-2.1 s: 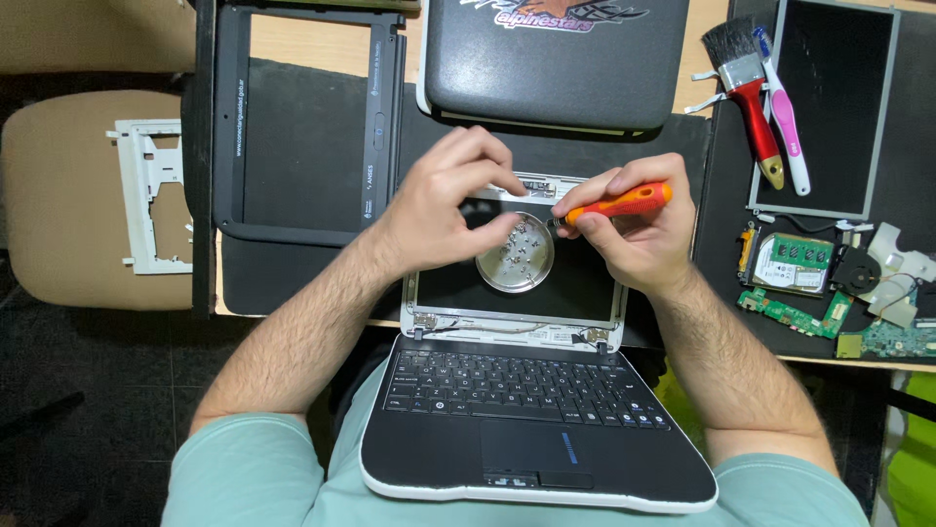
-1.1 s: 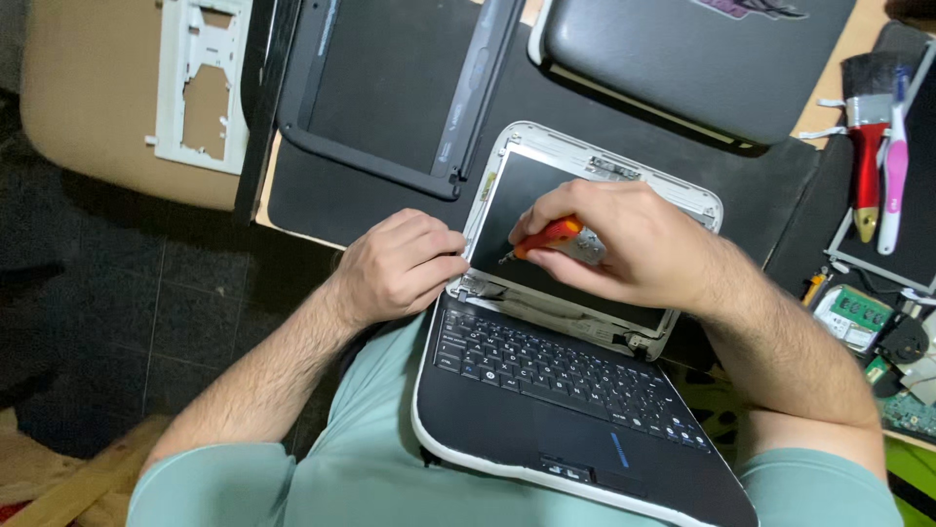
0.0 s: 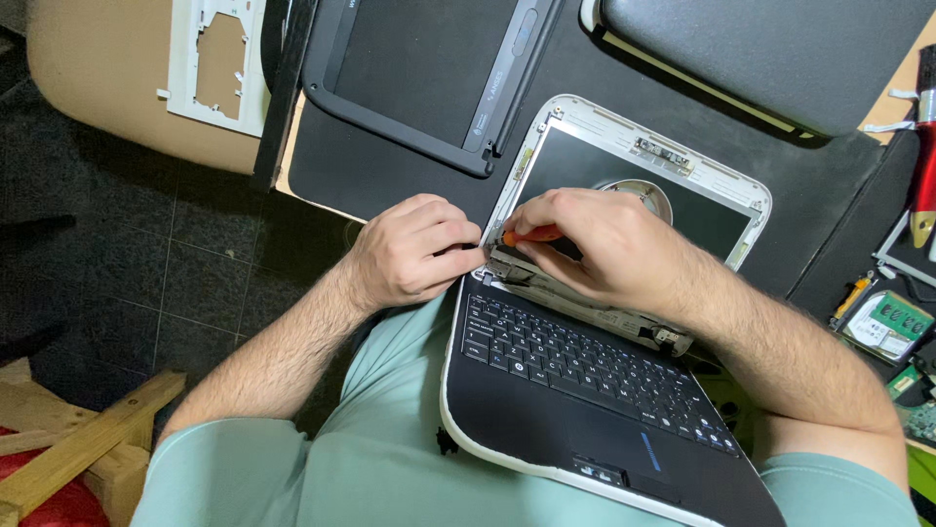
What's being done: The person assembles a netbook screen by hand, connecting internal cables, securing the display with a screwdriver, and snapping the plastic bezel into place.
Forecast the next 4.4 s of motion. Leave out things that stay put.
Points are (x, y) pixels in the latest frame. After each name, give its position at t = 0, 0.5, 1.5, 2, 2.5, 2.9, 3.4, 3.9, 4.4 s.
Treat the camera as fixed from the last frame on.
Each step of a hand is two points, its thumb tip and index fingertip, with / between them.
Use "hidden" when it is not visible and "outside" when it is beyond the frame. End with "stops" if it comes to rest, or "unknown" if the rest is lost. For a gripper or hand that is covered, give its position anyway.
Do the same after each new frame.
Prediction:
orange and red screwdriver: (532, 234) (534, 231) hidden hidden hidden hidden hidden hidden (798, 273)
open black and white netbook: (585, 312) (584, 313) (594, 341) (595, 353) (594, 358) (589, 356) (586, 358) (586, 349) (588, 328)
left hand: (469, 250)/(483, 259) (472, 258)/(485, 259) (475, 251)/(470, 250) (481, 253)/(469, 249) (484, 249)/(470, 251) (480, 246)/(466, 252) (473, 245)/(459, 251) (476, 263)/(476, 253) (487, 246)/(495, 244)
right hand: (522, 243)/(518, 232) (524, 239)/(520, 228) (500, 250)/(516, 252) (474, 268)/(486, 250) (507, 249)/(516, 239) (497, 253)/(510, 244) (495, 260)/(492, 253) (520, 250)/(517, 251) (788, 259)/(802, 267)

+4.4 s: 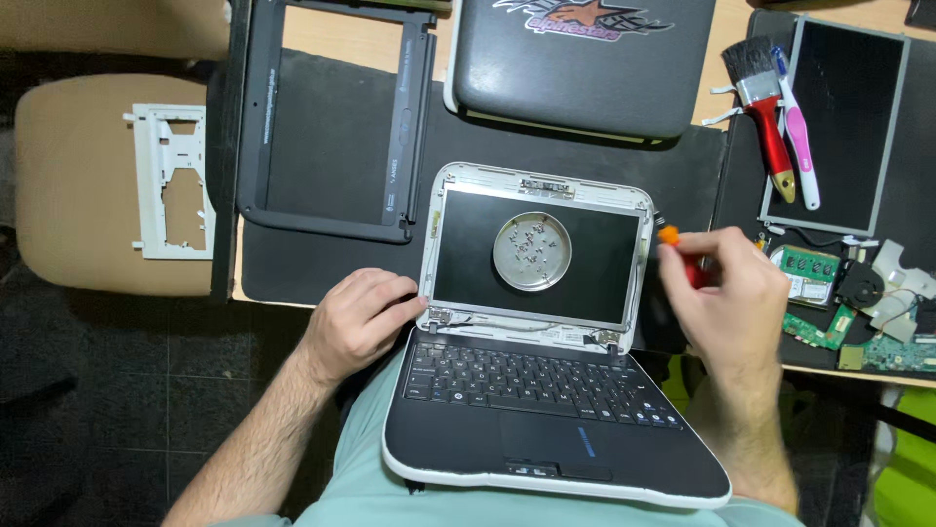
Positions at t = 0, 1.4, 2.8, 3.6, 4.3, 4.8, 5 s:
round metal tin of screws: (532, 252) (335, 259) (344, 127) stops
black plastic screen bezel: (333, 120) (333, 120) (337, 125) (330, 123) (529, 179) (583, 187) (566, 203)
left hand: (412, 303)/(419, 300) (363, 293)/(326, 210) (345, 243)/(340, 224) (341, 247)/(338, 234) (449, 292)/(420, 289) (437, 257)/(447, 237) (426, 284)/(439, 272)
right hand: (671, 245)/(682, 249) (661, 232)/(671, 234) (657, 233)/(667, 239) (659, 235)/(667, 239) (775, 240)/(670, 198) (654, 302)/(661, 271) (640, 309)/(639, 285)

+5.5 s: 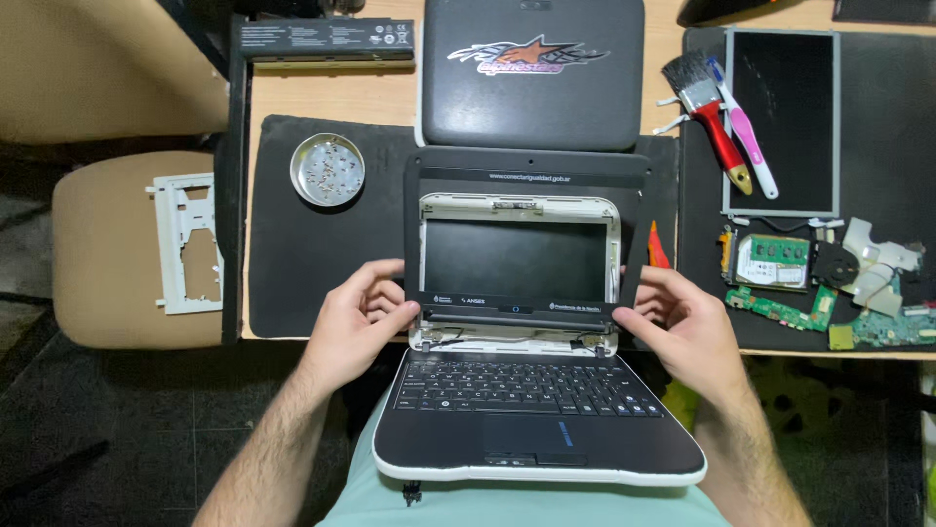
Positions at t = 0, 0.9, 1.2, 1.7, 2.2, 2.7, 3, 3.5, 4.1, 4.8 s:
black plastic screen bezel: (524, 242) (518, 262) (521, 266) (522, 264) (517, 273) (518, 271) (522, 243) (518, 232) stops
open black and white netbook: (519, 359) (518, 359) (521, 363) (524, 360) (522, 361) (520, 360) (521, 336) (513, 326) stops
left hand: (408, 309)/(408, 269) (415, 329)/(408, 291) (419, 335)/(411, 298) (418, 336)/(407, 304) (428, 349)/(406, 317) (415, 346)/(419, 332) (409, 322)/(411, 298) (444, 313)/(406, 270) (420, 300)/(417, 270) (454, 317)/(407, 252)
right hand: (618, 316)/(625, 266) (614, 333)/(632, 278) (611, 340)/(630, 288) (605, 343)/(626, 288) (608, 348)/(621, 292) (622, 362)/(627, 308) (624, 328)/(637, 271) (620, 320)/(635, 265) (629, 308)/(621, 263) (591, 320)/(628, 245)

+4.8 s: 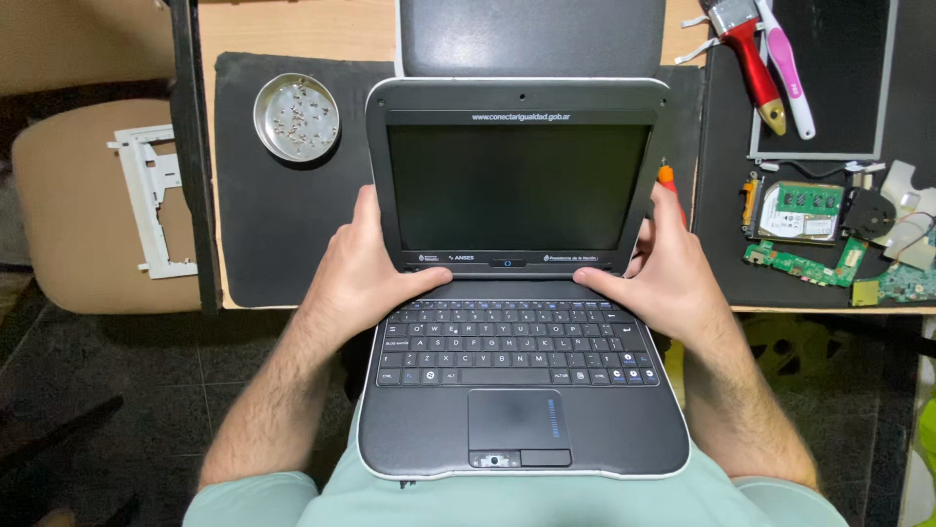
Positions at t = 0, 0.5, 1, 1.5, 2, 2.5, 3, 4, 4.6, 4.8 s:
left hand: (447, 282)/(393, 212) (454, 275)/(390, 196) (389, 260)/(401, 229) (388, 235)/(400, 215) (383, 220)/(398, 200) (389, 193)/(403, 173) (388, 192)/(402, 176) (381, 150)/(400, 137) (375, 112)/(400, 91) (377, 115)/(401, 97)
right hand: (596, 280)/(639, 197) (553, 275)/(632, 188) (634, 254)/(628, 214) (640, 228)/(631, 206) (641, 227)/(634, 205) (646, 218)/(636, 200) (645, 177)/(631, 160) (649, 181)/(635, 167) (656, 138)/(635, 127) (662, 117)/(643, 95)

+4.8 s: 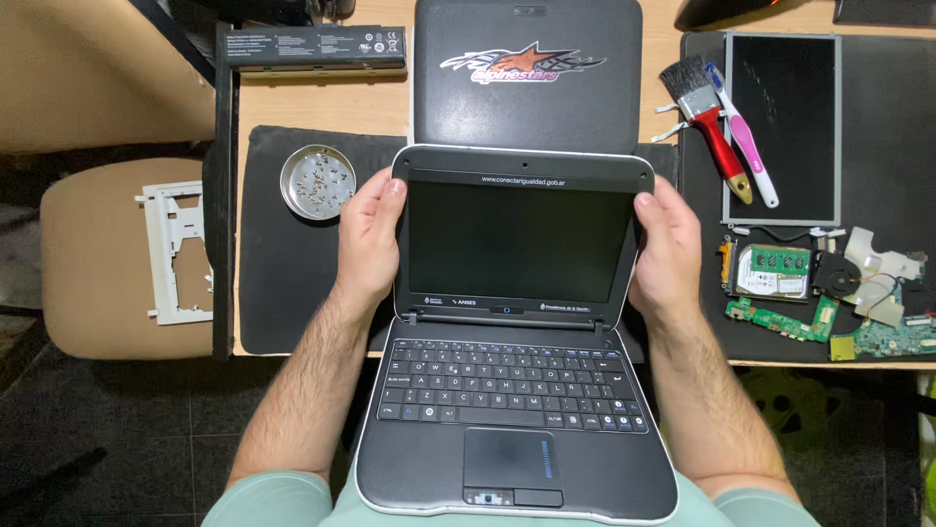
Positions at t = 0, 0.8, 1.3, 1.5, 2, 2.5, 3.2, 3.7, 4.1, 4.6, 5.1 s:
black plastic screen bezel: (516, 239) (516, 238) (514, 240) (513, 238) (516, 240) (517, 239) (519, 246) (524, 319) (523, 304) (518, 302) (513, 301)
open black and white netbook: (509, 329) (510, 330) (508, 331) (508, 329) (508, 329) (508, 328) (507, 331) (509, 375) (514, 368) (505, 371) (497, 371)
left hand: (388, 182)/(410, 166) (382, 190)/(401, 177) (408, 180)/(425, 163) (390, 187)/(406, 183) (398, 158)/(418, 157) (410, 159)/(424, 160) (389, 177)/(421, 165) (393, 315)/(407, 294) (436, 289)/(427, 279) (462, 284)/(451, 275) (463, 279)/(449, 277)
right hand: (639, 190)/(622, 171) (638, 166)/(617, 150) (630, 175)/(611, 158) (637, 178)/(618, 175) (634, 161)/(620, 156) (626, 161)/(610, 150) (645, 180)/(623, 164) (654, 327)/(650, 303) (629, 297)/(633, 288) (592, 289)/(595, 277) (578, 285)/(582, 280)

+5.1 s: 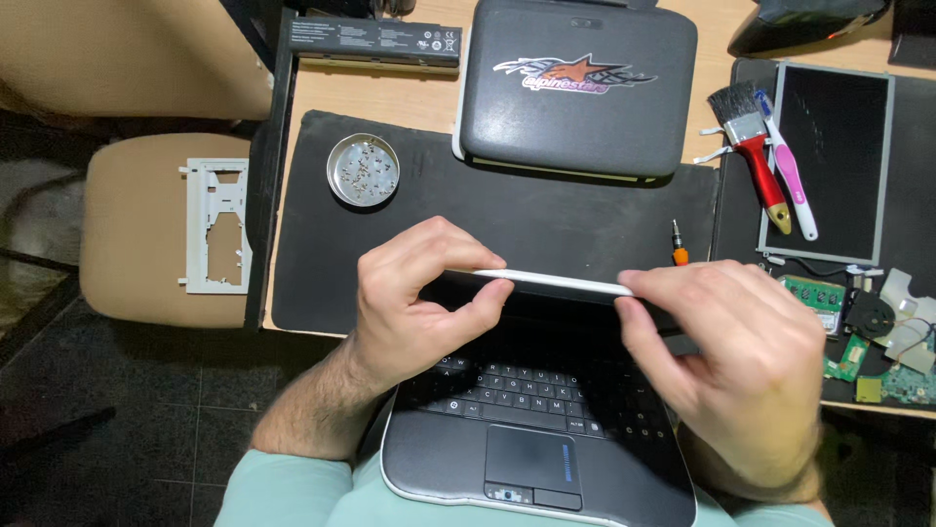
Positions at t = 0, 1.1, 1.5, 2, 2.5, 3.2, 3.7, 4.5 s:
black plastic screen bezel: (556, 300) (558, 306) (557, 289) (556, 299) (552, 239) (556, 241) (550, 241) (547, 251)
open black and white netbook: (534, 366) (534, 358) (536, 350) (535, 356) (533, 330) (538, 329) (533, 330) (531, 342)
left hand: (508, 273)/(496, 270) (440, 303)/(445, 287) (439, 309)/(440, 289) (417, 291)/(426, 283) (457, 274)/(442, 266) (493, 317)/(432, 228) (440, 299)/(424, 297) (421, 285)/(432, 283)
right hand: (623, 291)/(627, 286) (690, 315)/(693, 300) (647, 329)/(657, 310) (656, 444)/(661, 357) (628, 352)/(663, 304) (583, 330)/(700, 210) (634, 327)/(644, 295) (648, 330)/(644, 289)

